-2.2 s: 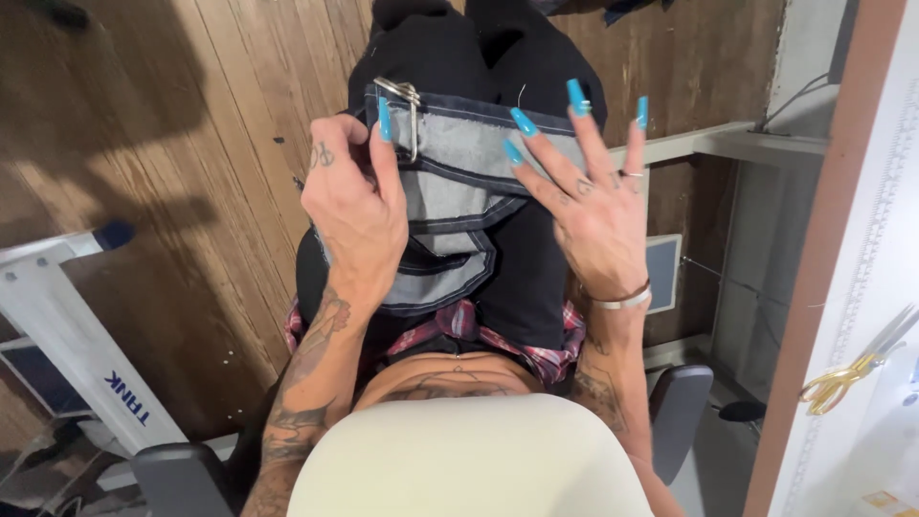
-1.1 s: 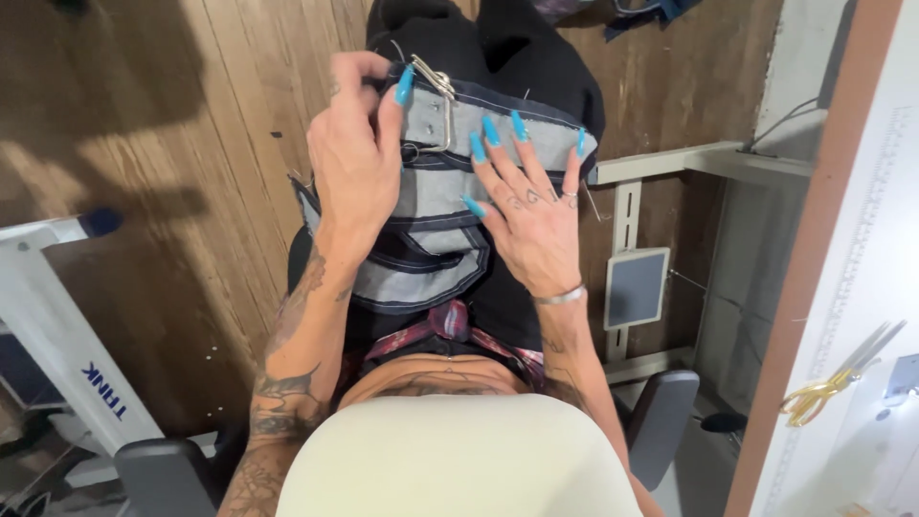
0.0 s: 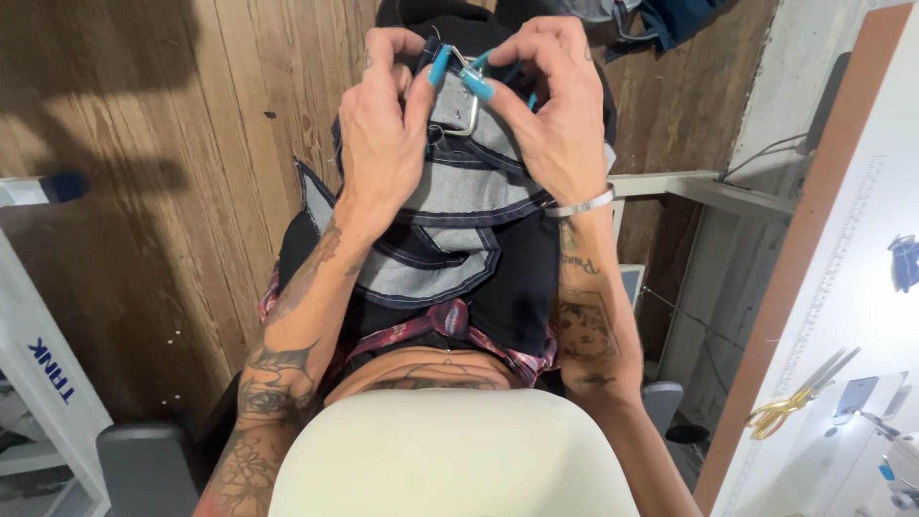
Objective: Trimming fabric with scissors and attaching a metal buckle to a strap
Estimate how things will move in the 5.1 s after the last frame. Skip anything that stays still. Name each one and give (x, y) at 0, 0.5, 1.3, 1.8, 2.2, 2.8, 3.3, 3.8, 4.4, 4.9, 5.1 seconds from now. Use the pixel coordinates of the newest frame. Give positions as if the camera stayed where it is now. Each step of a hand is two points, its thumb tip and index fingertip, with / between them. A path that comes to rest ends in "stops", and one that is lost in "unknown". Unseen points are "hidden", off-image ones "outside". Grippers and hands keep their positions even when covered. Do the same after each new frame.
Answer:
left hand: (432, 65)/(418, 57) (430, 65)/(423, 59) (419, 55)/(419, 55) (421, 55)/(420, 85) (415, 60)/(414, 93) (440, 71)/(414, 99) (464, 64)/(441, 99) (461, 60)/(453, 91) (460, 58)/(450, 87) (456, 62)/(449, 85) (460, 60)/(417, 98)
right hand: (478, 77)/(493, 64) (463, 82)/(477, 65) (493, 65)/(521, 85) (462, 75)/(507, 119) (489, 83)/(512, 129) (488, 78)/(510, 125) (476, 80)/(515, 114) (488, 113)/(507, 96) (484, 113)/(494, 105) (474, 105)/(496, 103) (473, 111)/(484, 108)

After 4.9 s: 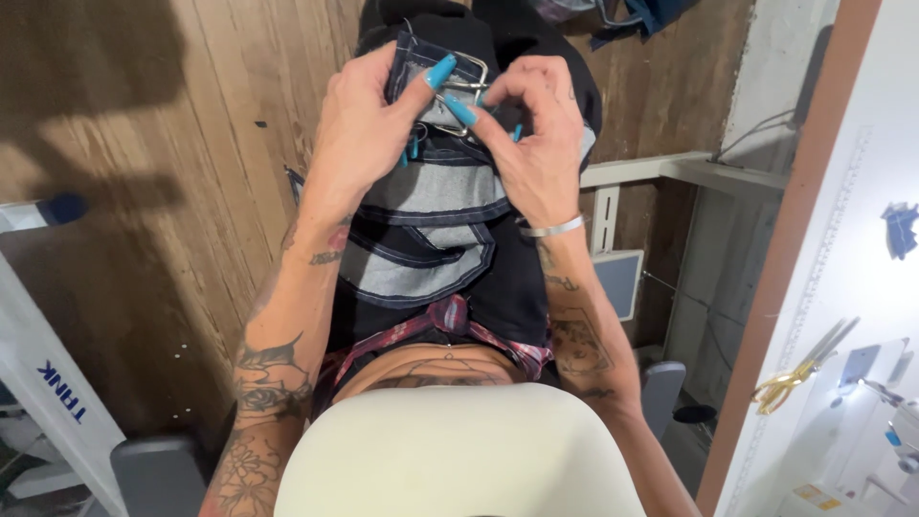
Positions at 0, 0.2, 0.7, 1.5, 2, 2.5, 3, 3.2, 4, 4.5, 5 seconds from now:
long denim strap: (438, 188) (437, 189) (441, 188) (471, 190) (434, 193) (441, 201) (438, 198) (450, 196) (453, 195) (471, 198) (462, 198)
metal buckle: (459, 95) (458, 96) (459, 95) (477, 96) (459, 94) (430, 84) (432, 86) (434, 87) (445, 91) (454, 86) hidden
left hand: (441, 64)/(436, 88) (445, 62)/(405, 102) (437, 62)/(373, 107) (451, 99)/(444, 114) (415, 75)/(428, 80) (443, 75)/(408, 84) (455, 74)/(419, 91) (456, 75)/(420, 94) (437, 39)/(409, 48) (460, 70)/(431, 88) (448, 55)/(421, 98)
right hand: (461, 106)/(483, 101) (461, 111)/(471, 107) (468, 109)/(476, 116) (499, 122)/(524, 99) (460, 153)/(473, 89) (462, 172)/(475, 90) (481, 139)/(502, 80) (498, 99)/(529, 86) (501, 90)/(498, 117) (491, 94)/(520, 126) (487, 93)/(511, 129)

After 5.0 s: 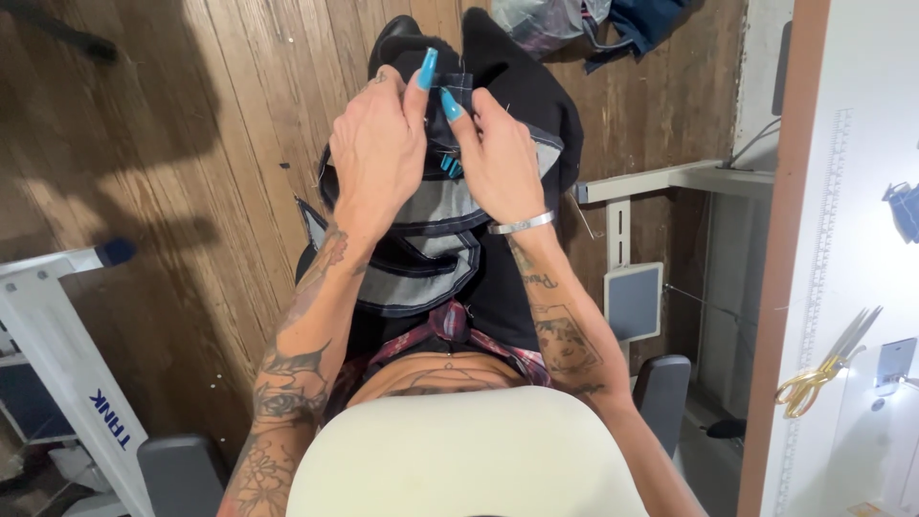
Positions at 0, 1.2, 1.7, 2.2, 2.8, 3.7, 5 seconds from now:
long denim strap: (441, 203) (463, 303) (504, 506) hidden outside (713, 275) (469, 223)
metal buckle: hidden (695, 56) hidden hidden outside outside (486, 171)
left hand: (415, 78)/(398, 117) (674, 83)/(557, 50) unknown
right hand: (455, 107)/(479, 137) (725, 238)/(622, 114) (842, 404)/(862, 375) unknown

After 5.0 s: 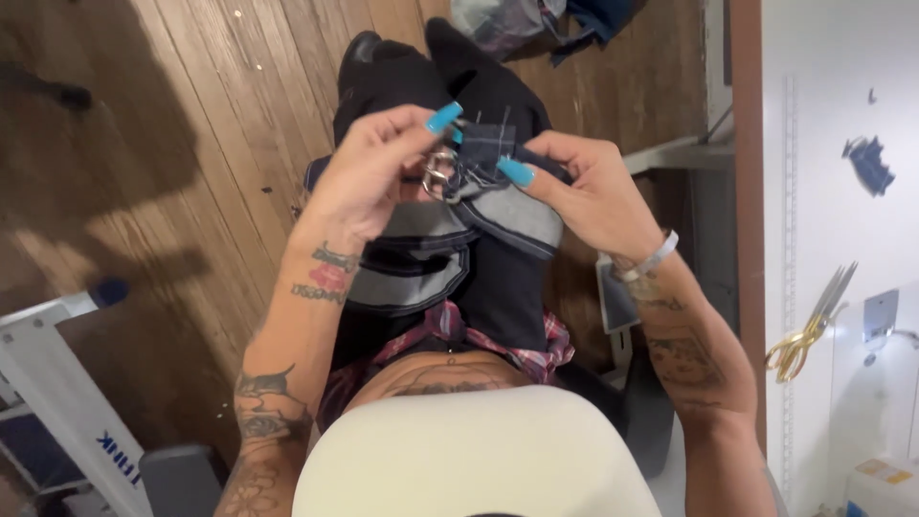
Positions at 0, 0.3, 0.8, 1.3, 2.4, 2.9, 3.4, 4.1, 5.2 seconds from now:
long denim strap: (428, 223) (416, 222) (408, 214) (402, 199) (395, 205) (389, 203) (409, 209) (406, 219) (396, 201)
metal buckle: (441, 171) (422, 166) (417, 129) (386, 124) (388, 136) (376, 126) (412, 134) (344, 141) (383, 136)
left hand: (443, 124)/(449, 132) (414, 115)/(425, 129) (392, 140)/(387, 94) (350, 116)/(345, 111) (410, 180)/(384, 83) (403, 162)/(385, 83) (437, 162)/(422, 93) (380, 165)/(352, 96) (395, 151)/(388, 122)
right hand: (505, 157)/(506, 162) (501, 169)/(510, 186) (457, 139)/(465, 155) (428, 129)/(435, 111) (413, 126)/(431, 151) (437, 159)/(464, 162) (516, 162)/(519, 163) (486, 141)/(502, 158) (457, 151)/(444, 133)

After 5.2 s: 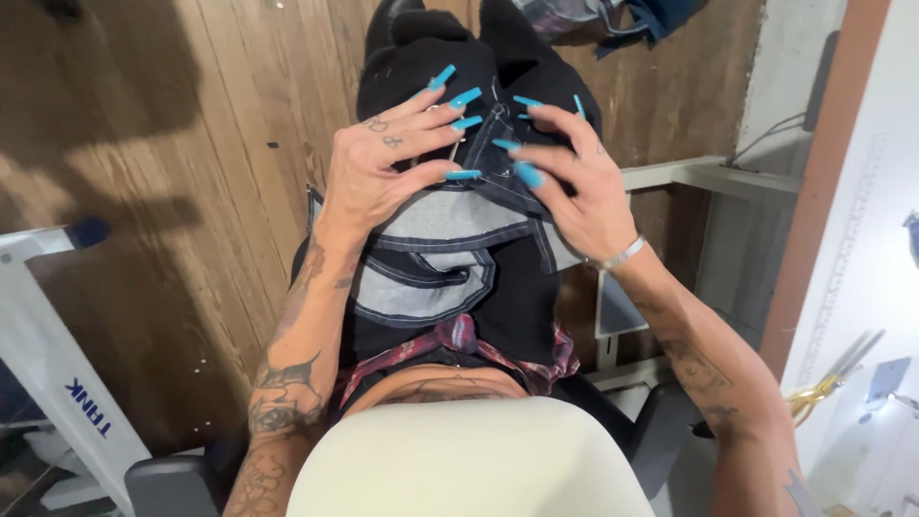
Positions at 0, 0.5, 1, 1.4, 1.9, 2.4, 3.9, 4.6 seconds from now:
long denim strap: (452, 218) (469, 210) (470, 218) (471, 226) (475, 221) (489, 236) (498, 272) (490, 282)
metal buckle: (452, 146) (444, 163) (443, 144) (444, 128) (442, 124) (452, 139) (462, 160) (454, 147)
left hand: (462, 165)/(462, 131) (470, 145)/(466, 133) (467, 140)/(475, 127) (436, 145)/(446, 90) (442, 156)/(445, 83) (431, 165)/(452, 116) (435, 131)/(433, 152) (458, 100)/(445, 115)
right hand: (532, 176)/(518, 151) (658, 188)/(658, 144) unknown

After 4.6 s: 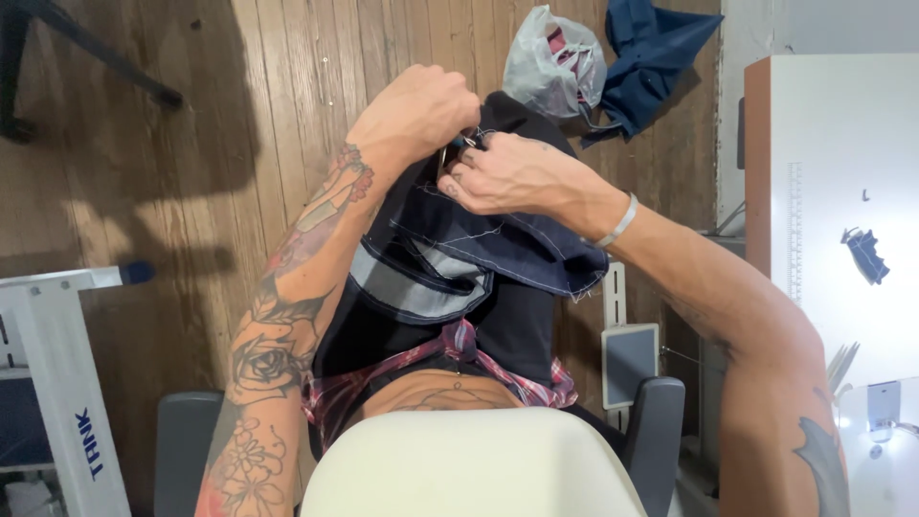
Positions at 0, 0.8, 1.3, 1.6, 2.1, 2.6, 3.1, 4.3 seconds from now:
long denim strap: (481, 238) (495, 231) (489, 219) (488, 220) (491, 221) (495, 225) (506, 225) (498, 225)
metal buckle: (455, 151) (447, 150) (443, 141) (448, 142) (466, 140) (471, 138) (476, 135) (464, 155)
left hand: (459, 115)/(450, 126) (427, 115)/(426, 133) (422, 110)/(428, 127) (428, 112)/(428, 132) (442, 112)/(440, 133) (423, 94)/(434, 116) (454, 89)/(441, 107) (462, 110)/(483, 122)
right hand: (453, 170)/(463, 179) (473, 177)/(469, 176) (487, 138)/(500, 138) (490, 144)/(504, 143) (560, 159)/(564, 153) (556, 124)/(561, 110) (485, 149)/(510, 154) (469, 147)/(484, 148)

